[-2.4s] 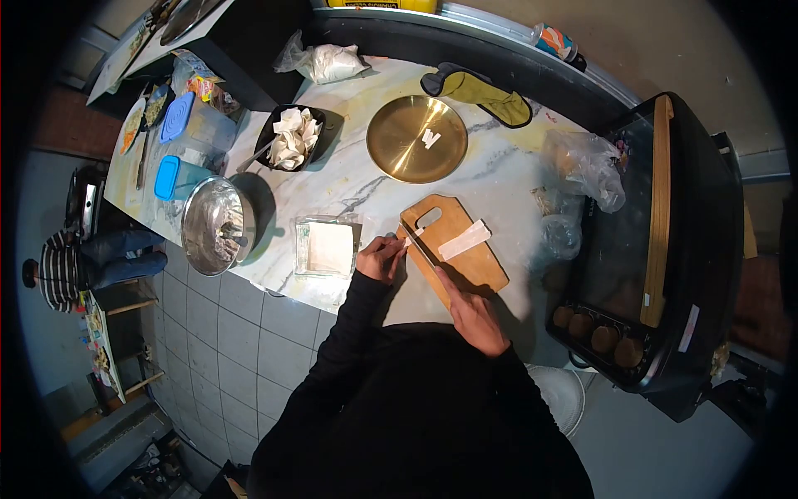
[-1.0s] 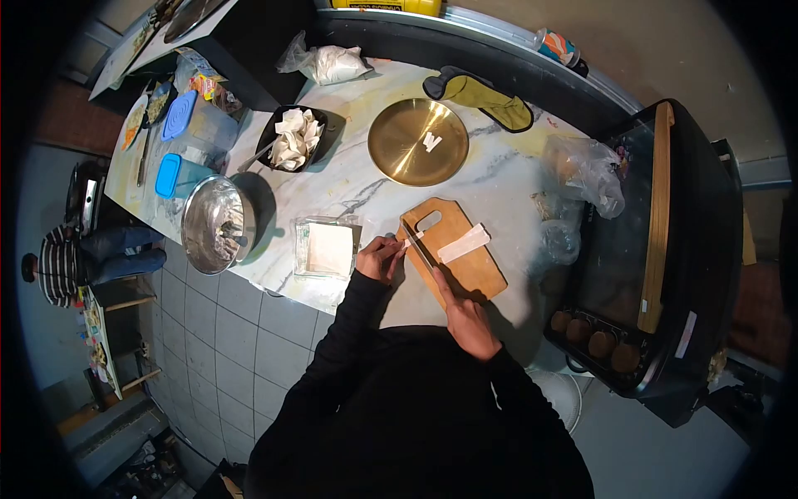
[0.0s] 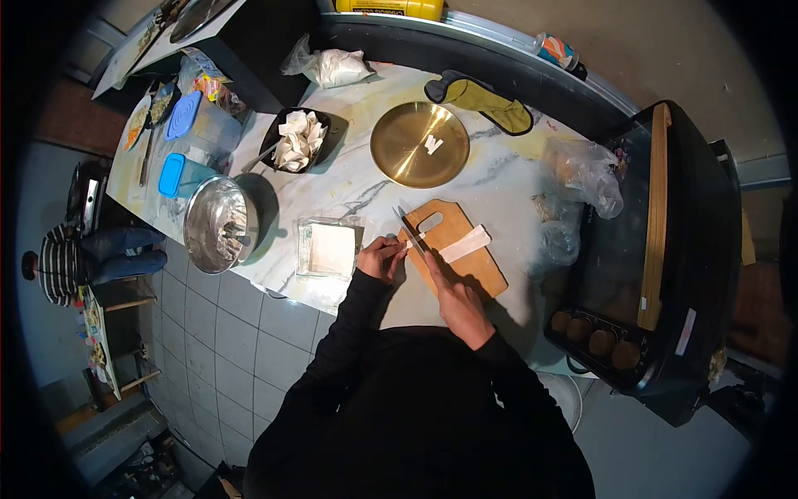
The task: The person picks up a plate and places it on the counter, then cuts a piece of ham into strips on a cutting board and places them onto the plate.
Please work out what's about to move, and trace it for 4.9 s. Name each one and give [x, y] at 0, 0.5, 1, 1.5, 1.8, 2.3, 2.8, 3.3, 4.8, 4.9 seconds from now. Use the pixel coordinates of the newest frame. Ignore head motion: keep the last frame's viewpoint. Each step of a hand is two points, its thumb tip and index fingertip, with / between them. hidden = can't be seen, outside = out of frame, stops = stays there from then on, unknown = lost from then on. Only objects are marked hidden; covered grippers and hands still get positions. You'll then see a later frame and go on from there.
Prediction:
kitchen knife: [418, 243] [430, 262] [433, 256] [426, 255] [425, 256] [437, 256] [448, 251] [467, 246] [470, 245] [484, 244]
small pale ham piece: [409, 243] [409, 244] [412, 243] [408, 244] [407, 245] [403, 241] [411, 180] [434, 129] stops
left hand: [400, 249]/[404, 240] [400, 249]/[404, 240] [401, 250]/[404, 240] [399, 251]/[402, 240] [399, 251]/[400, 240] [393, 246]/[395, 235] [400, 184]/[401, 173] [414, 148]/[409, 137] [387, 162]/[381, 157] [386, 165]/[380, 161]
right hand: [449, 295]/[433, 250] [461, 313]/[447, 269] [454, 308]/[451, 264] [452, 308]/[441, 268] [453, 308]/[442, 269] [456, 305]/[451, 266] [462, 292]/[461, 256] [472, 283]/[477, 249] [471, 281]/[481, 248] [483, 276]/[494, 243]

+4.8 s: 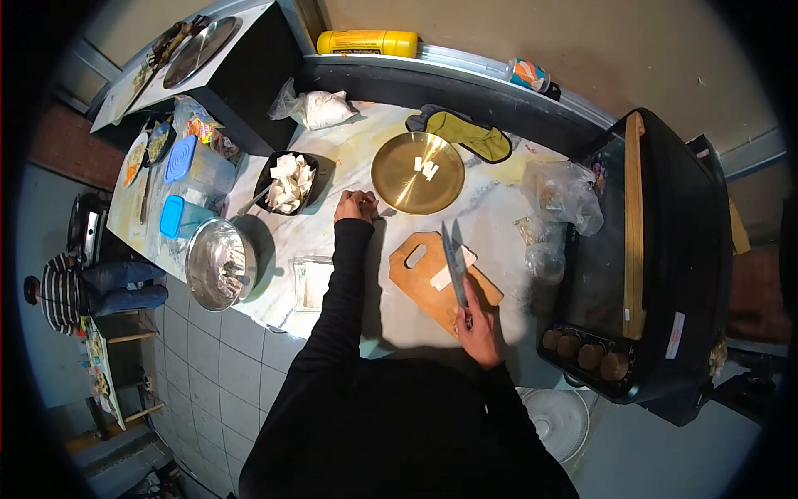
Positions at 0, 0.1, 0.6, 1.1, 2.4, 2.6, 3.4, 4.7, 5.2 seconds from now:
kitchen knife: [456, 274] [469, 272] [475, 266] [482, 265] [490, 271] [488, 273] [431, 295] [431, 294] [428, 301]
small pale ham piece: [372, 203] [373, 206] [403, 170] [448, 164] stops
pale ham strip: hidden hidden hidden hidden [443, 269] [437, 272] [416, 285] [417, 287] [405, 294]
left hand: [374, 200]/[368, 195] [373, 202]/[367, 199] [408, 165]/[404, 163] [442, 269]/[439, 253] [426, 278]/[429, 268] [421, 280]/[422, 270] [401, 300]/[400, 290] stops
right hand: [460, 308]/[466, 276] [471, 303]/[479, 270] [476, 302]/[485, 269] [478, 297]/[490, 267] [479, 296]/[493, 272] [476, 299]/[493, 271] [450, 337]/[450, 322] [446, 337]/[451, 330] [445, 336]/[451, 331]

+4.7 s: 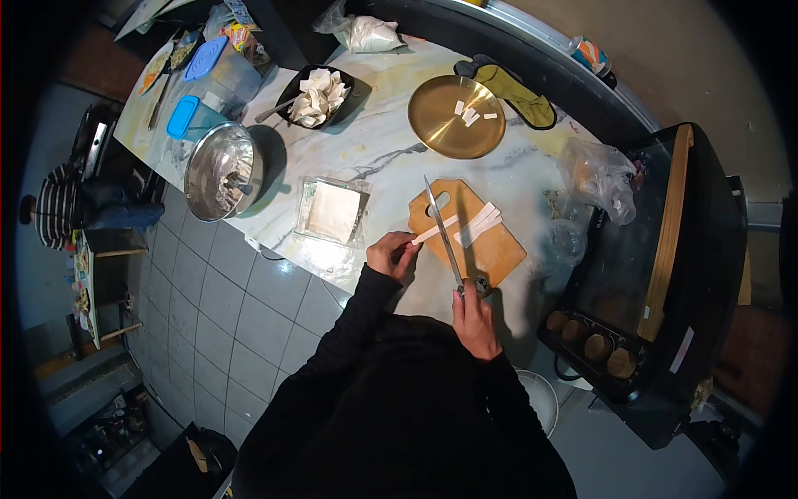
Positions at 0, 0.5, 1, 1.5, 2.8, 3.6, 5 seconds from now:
kitchen knife: [448, 242] [442, 250] [481, 239] [501, 240] [446, 251] [441, 253] [454, 251]
pale ham strip: [433, 232] [419, 237] [440, 188] [448, 102] stops
short pale ham strip: hidden [463, 219] [463, 219] [463, 219] [426, 236] [426, 235] [362, 228]
left hand: [413, 243]/[413, 233] [411, 243]/[411, 235] [431, 193]/[432, 182] [454, 123]/[443, 108] [420, 242]/[420, 220] [416, 243]/[416, 225] [368, 230]/[369, 223]
right hand: [453, 292]/[460, 286] [452, 291]/[458, 288] [475, 282]/[481, 282] [491, 282]/[493, 284] [454, 298]/[461, 291] [452, 297]/[459, 295] [457, 291]/[464, 288]

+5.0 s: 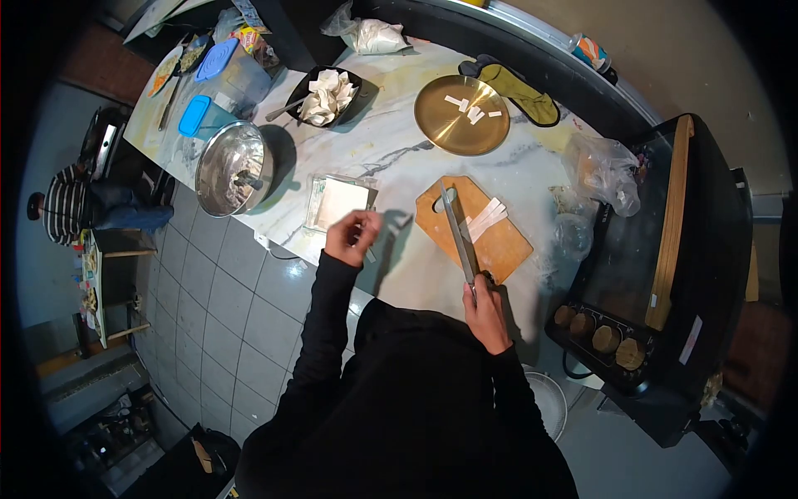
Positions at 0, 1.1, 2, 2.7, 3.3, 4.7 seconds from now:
kitchen knife: [461, 246] [495, 235] stops
short pale ham strip: [370, 222] [380, 248] [417, 240] [465, 221] [468, 226] [470, 119]
left hand: [376, 224]/[377, 217] [385, 256]/[383, 248] [416, 241]/[412, 231] [467, 222]/[465, 215] [469, 228]/[465, 218] [465, 160]/[459, 150]
right hand: [464, 286]/[471, 282] [487, 278]/[491, 281] [486, 277]/[490, 280] [491, 275]/[495, 277] stops

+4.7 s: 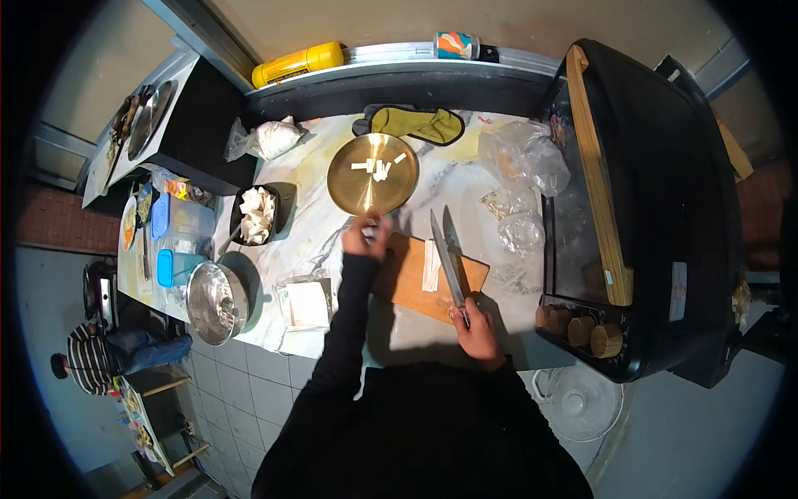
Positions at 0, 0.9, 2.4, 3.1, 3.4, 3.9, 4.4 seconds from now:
kitchen knife: [448, 267] [456, 265] [408, 299] [413, 297] [428, 286] stops
pale ham strip: hidden [429, 271] [401, 283] [397, 285] [398, 280] [404, 276] [401, 283]
left hand: [386, 219]/[378, 212] [414, 283]/[413, 275] [381, 301]/[376, 291] [377, 299]/[370, 290] [384, 288]/[379, 278] [399, 284]/[394, 273] [389, 292]/[384, 279]
right hand: [452, 307]/[462, 309] [457, 305]/[460, 306] [432, 336]/[437, 328] [432, 330]/[440, 326] [441, 321]/[448, 320] stops

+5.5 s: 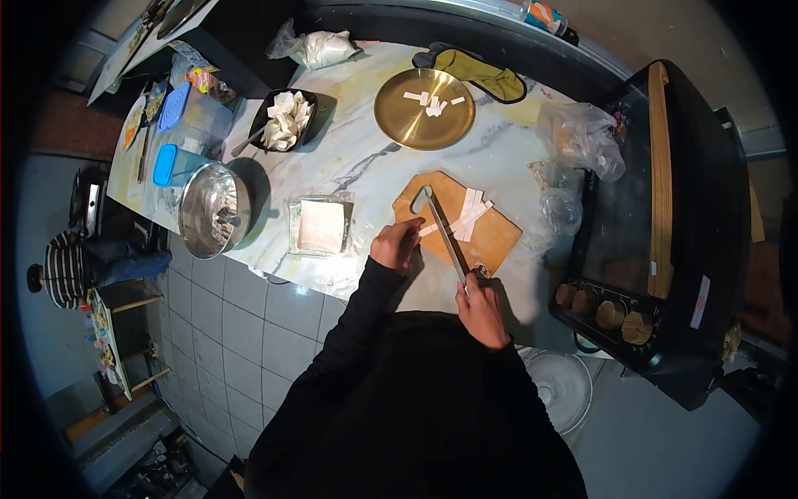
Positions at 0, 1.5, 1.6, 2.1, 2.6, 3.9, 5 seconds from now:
kitchen knife: [446, 245] [437, 248] [436, 246] [447, 245] [438, 245] [464, 236] [485, 230]
pale ham strip: [430, 228] [413, 231] [414, 231] [416, 230] [414, 231] [422, 220] [429, 120]
left hand: [416, 235]/[419, 219] [396, 240]/[386, 226] [395, 240]/[386, 226] [405, 239]/[400, 224] [410, 236]/[403, 232] [420, 224]/[416, 217] [415, 157]/[409, 143]
right hand: [457, 285]/[465, 280] [453, 285]/[462, 281] [454, 285]/[463, 281] [455, 283]/[462, 282] [453, 286]/[459, 283] [470, 277]/[473, 277] [480, 271]/[480, 271]

